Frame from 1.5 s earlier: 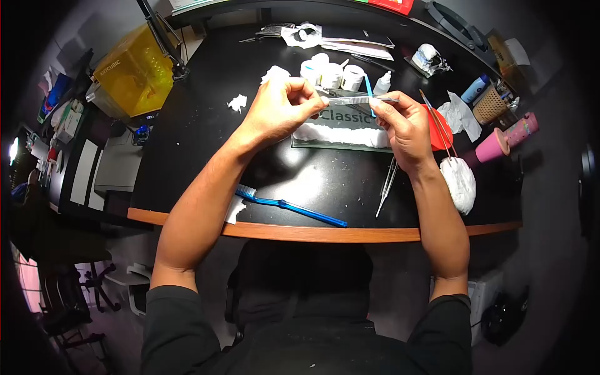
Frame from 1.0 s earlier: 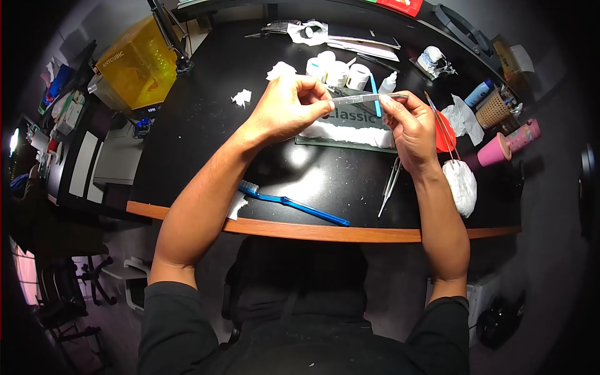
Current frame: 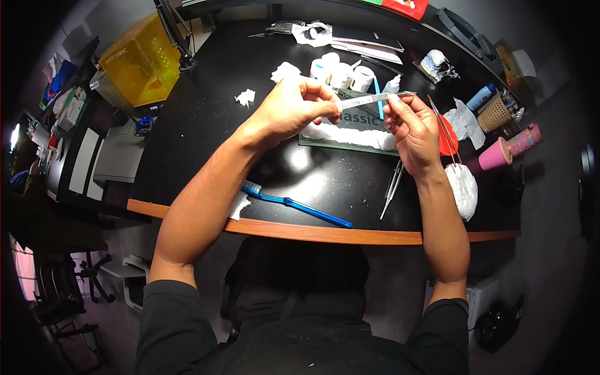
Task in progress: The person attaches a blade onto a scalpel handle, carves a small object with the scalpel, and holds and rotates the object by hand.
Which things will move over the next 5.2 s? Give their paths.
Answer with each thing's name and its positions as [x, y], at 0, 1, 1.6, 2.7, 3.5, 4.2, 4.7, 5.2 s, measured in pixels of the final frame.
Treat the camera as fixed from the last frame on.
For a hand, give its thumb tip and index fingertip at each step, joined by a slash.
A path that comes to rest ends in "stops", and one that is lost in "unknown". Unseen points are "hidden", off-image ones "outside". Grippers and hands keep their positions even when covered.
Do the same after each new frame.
metal scalpel: [371, 98] [374, 105] [370, 106] [364, 115] [363, 118] [362, 118] [362, 119] [355, 120]
left hand: [341, 112]/[337, 112] [336, 112]/[347, 117] [338, 114]/[344, 118] [346, 125]/[347, 127] [342, 128]/[343, 129] [340, 128]/[342, 130] [339, 127]/[343, 130] [337, 105]/[348, 122]
right hand: [394, 99]/[389, 101] [384, 102]/[381, 110] [383, 104]/[379, 110] [357, 123]/[355, 126] [352, 130]/[351, 126] [352, 130]/[351, 127] [353, 131]/[351, 127] [364, 118]/[361, 125]

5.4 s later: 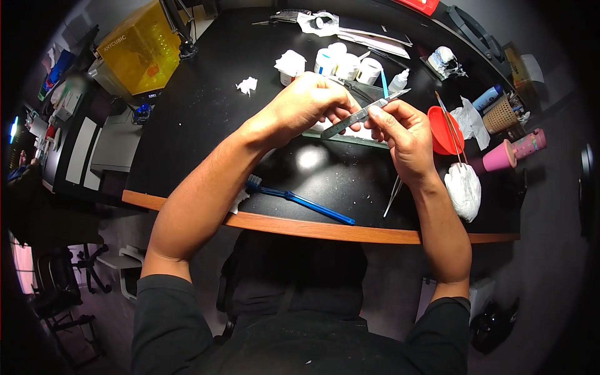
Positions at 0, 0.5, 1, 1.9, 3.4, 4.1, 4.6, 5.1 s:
metal scalpel: [364, 113] [361, 118] [354, 140] [352, 139] [371, 105] stops
left hand: [351, 100]/[357, 117] [355, 111]/[357, 121] [362, 117]/[357, 115] [354, 119]/[352, 117] [367, 111]/[360, 114] [365, 119]/[361, 111] stops
right hand: [373, 111]/[370, 118] [371, 113]/[367, 120] [358, 128]/[359, 137] [353, 132]/[358, 141] [386, 103]/[380, 103] stops

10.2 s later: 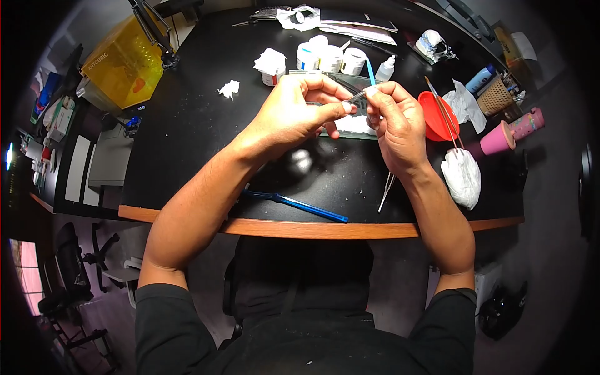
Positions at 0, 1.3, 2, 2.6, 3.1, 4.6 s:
left hand: [356, 109]/[348, 105] [355, 105]/[344, 116] [351, 108]/[346, 107] [354, 112]/[351, 104] [353, 108]/[351, 98] [354, 104]/[351, 110]

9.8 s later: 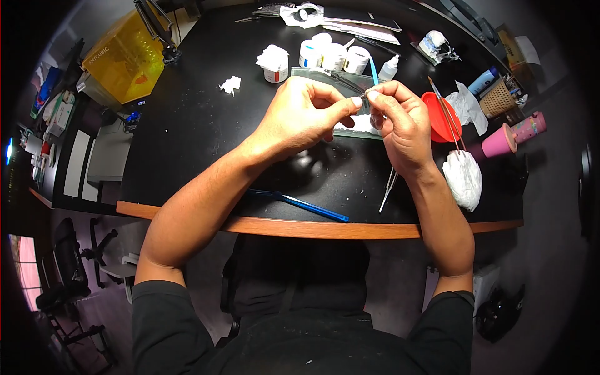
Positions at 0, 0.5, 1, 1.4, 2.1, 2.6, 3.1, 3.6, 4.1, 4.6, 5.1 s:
metal scalpel: [363, 96] [360, 97] [358, 97] [350, 98] [325, 101] [347, 96] [352, 188] [360, 168] [363, 166] [365, 166] [349, 163]
tiny white carved piece: hidden hidden hidden hidden hidden hidden [316, 60] [320, 72] [323, 81] [318, 113] [304, 135]
left hand: [358, 104]/[353, 118] [353, 105]/[353, 116] [354, 104]/[357, 116] [346, 97]/[356, 113] [337, 78]/[347, 87] [343, 84]/[350, 76] [314, 65]/[313, 63] [312, 75]/[311, 72] [310, 77]/[310, 77] [305, 108]/[306, 106] [293, 131]/[292, 128]
right hand: [372, 94]/[369, 96] [369, 96]/[366, 99] [371, 93]/[366, 97] [372, 93]/[362, 91] [358, 105]/[350, 103] [344, 116]/[348, 95] [366, 192]/[365, 185] [376, 175]/[376, 166] [380, 172]/[379, 165] [380, 174]/[375, 167] [366, 162]/[356, 157]

